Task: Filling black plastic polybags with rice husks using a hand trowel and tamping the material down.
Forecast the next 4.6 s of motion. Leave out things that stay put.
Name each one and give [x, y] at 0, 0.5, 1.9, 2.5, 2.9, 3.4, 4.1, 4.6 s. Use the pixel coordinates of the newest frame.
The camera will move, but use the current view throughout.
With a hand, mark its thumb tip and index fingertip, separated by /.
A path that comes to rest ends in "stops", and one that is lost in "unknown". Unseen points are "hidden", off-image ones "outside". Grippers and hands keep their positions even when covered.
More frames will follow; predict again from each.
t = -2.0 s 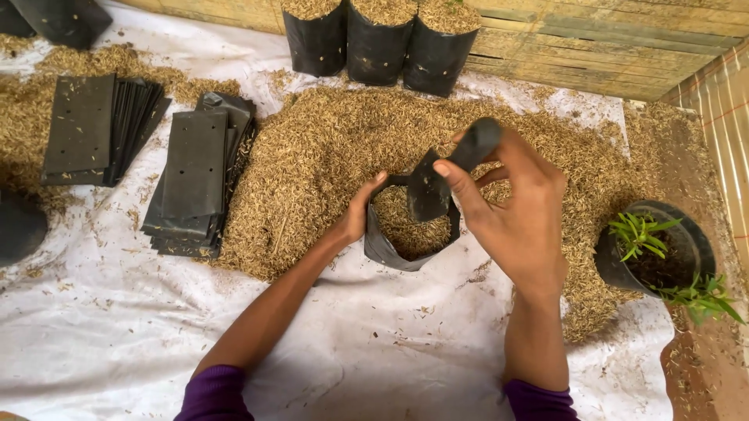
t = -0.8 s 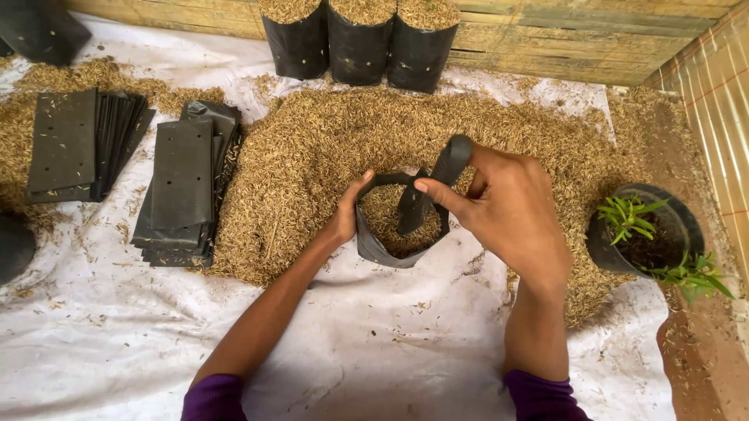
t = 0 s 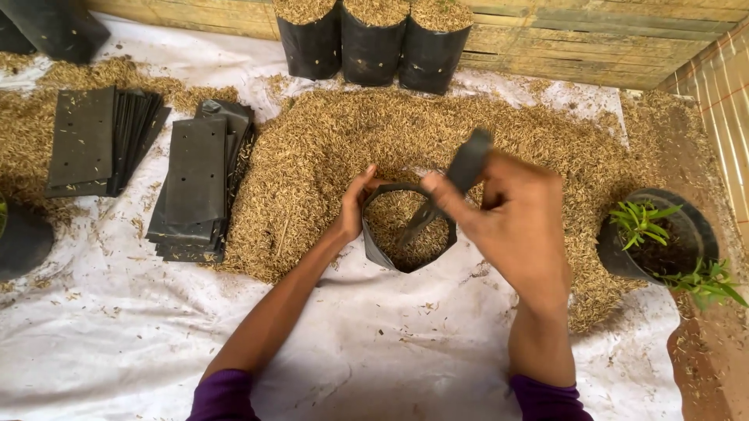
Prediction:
black hand trowel: [448, 185] [436, 192] [422, 185] [431, 171] [448, 167] [440, 180] [460, 175] [471, 173]
left hand: [365, 165]/[402, 188] [366, 167]/[394, 187] [368, 168]/[401, 189] [374, 176]/[386, 189] [369, 178]/[380, 192] [374, 169]/[400, 183] [374, 168]/[406, 184] [372, 171]/[390, 168]
right hand: [431, 180]/[451, 188] [419, 187]/[435, 185] [405, 168]/[425, 173] [414, 158]/[439, 156] [431, 151]/[452, 155] [426, 176]/[445, 167] [444, 161]/[474, 168] [458, 148]/[479, 163]

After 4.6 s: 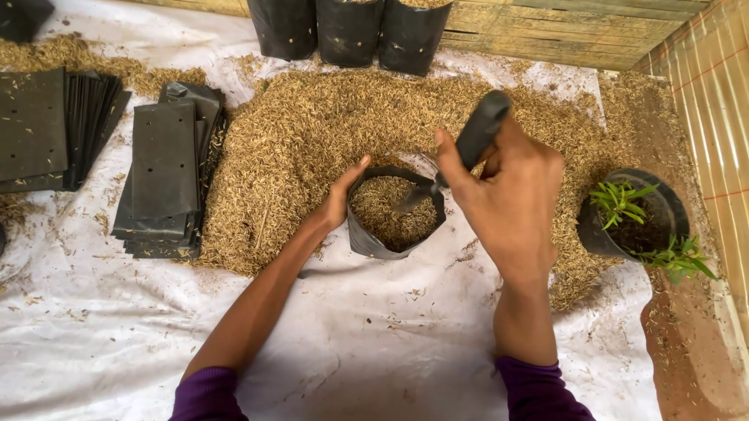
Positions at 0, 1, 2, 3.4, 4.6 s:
black hand trowel: [456, 158] [463, 165] [430, 186] [437, 179] [423, 175]
left hand: [353, 158]/[372, 153] [352, 152]/[384, 170] [352, 154]/[386, 170] [354, 168]/[382, 171] [355, 165]/[374, 180]
right hand: [442, 132]/[464, 147] [451, 138]/[468, 158] [413, 184]/[438, 178] [418, 191]/[427, 146] [410, 172]/[421, 164]

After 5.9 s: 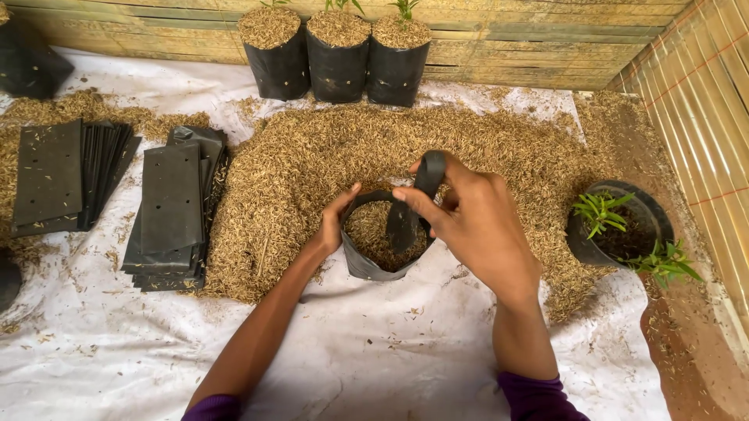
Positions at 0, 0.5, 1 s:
right hand: [401, 196]/[416, 180] [404, 176]/[419, 186] [412, 171]/[421, 177]

